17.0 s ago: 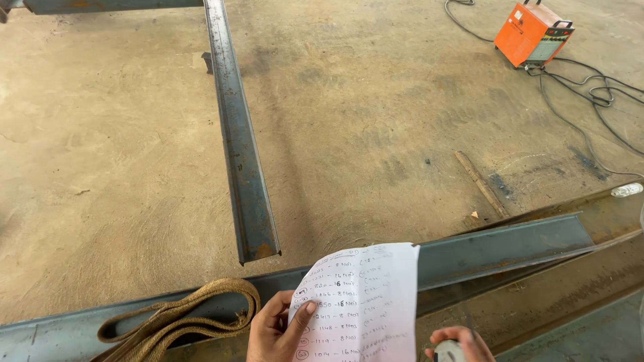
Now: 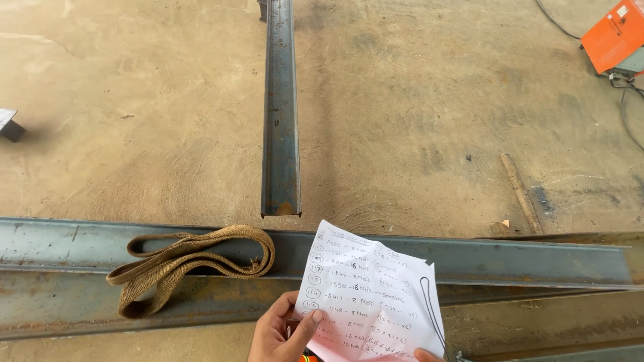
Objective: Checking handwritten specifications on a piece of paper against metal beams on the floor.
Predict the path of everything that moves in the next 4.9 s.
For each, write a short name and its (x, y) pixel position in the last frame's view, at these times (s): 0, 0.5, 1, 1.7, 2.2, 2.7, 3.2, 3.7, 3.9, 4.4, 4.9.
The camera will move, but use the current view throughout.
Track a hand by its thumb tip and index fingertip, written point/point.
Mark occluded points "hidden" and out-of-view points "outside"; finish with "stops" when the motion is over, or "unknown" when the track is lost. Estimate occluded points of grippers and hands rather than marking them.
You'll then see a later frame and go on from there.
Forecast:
handwritten white paper sheet: (367, 300) (365, 301) (363, 299) (362, 299) (366, 304) (364, 298) (367, 295) (361, 310) (359, 309) (359, 329) (359, 325)
left hand: (316, 312)/(314, 297) (311, 312)/(310, 301) (306, 314)/(307, 301) (308, 314)/(308, 302) (310, 315)/(308, 305) (307, 311)/(304, 297) (309, 312)/(305, 298) (306, 311)/(305, 300) (302, 309)/(301, 297) (301, 310)/(298, 295) (307, 316)/(305, 301)

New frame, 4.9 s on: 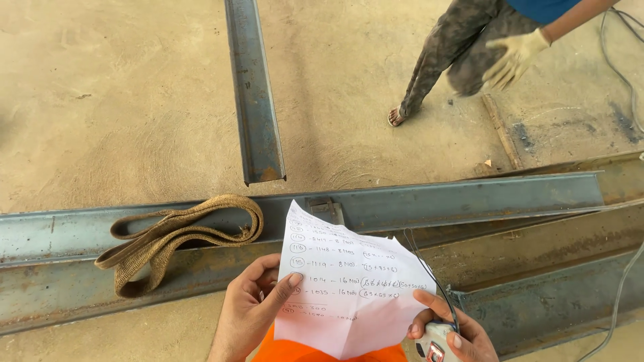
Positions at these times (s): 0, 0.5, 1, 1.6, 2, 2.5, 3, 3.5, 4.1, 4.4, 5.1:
handwritten white paper sheet: (350, 280) (351, 287) (367, 265) (362, 252) (356, 257) (352, 264) (355, 262) (353, 262) (361, 273) stops
grey tape measure with black wrist strap: (438, 345) (439, 348) (446, 346) (442, 335) (440, 333) (440, 331) (441, 326) (435, 330) (440, 332) (438, 326) hidden
right hand: (451, 326)/(420, 296) (453, 331)/(421, 300) (458, 333)/(432, 303) (451, 324)/(427, 298) (447, 322)/(427, 298) (443, 324)/(427, 304) (446, 320)/(425, 295) (442, 324)/(423, 301) (447, 316)/(427, 294) (446, 317)/(422, 292) (428, 317)/(417, 291)

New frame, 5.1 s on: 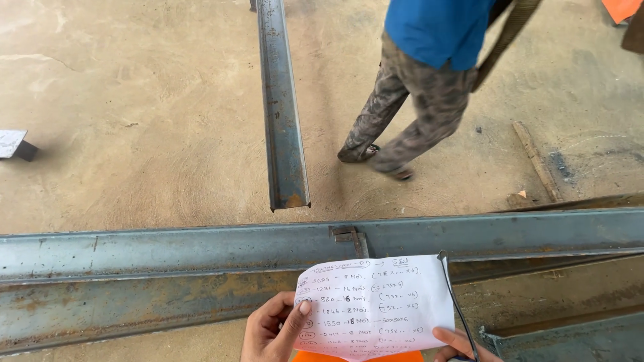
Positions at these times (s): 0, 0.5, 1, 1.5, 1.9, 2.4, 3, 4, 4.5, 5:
handwritten white paper sheet: (374, 308) (372, 306) (374, 307) (379, 310) (377, 311) (383, 314) (389, 301) (374, 289) stops
grey tape measure with black wrist strap: hidden hidden hidden hidden (466, 360) outside outside outside stops
left hand: (307, 305)/(312, 302) (301, 301)/(307, 308) (304, 303)/(310, 308) (309, 307)/(314, 309) (309, 305)/(314, 310) (318, 308)/(322, 308) (324, 310)/(327, 311) (320, 299)/(324, 298) stops
right hand: (450, 361)/(438, 331) outside/(436, 335) (448, 358)/(440, 332) (451, 352)/(445, 324) (460, 355)/(446, 325) (480, 358)/(453, 324) (488, 348)/(459, 315) (471, 350)/(439, 324) stops

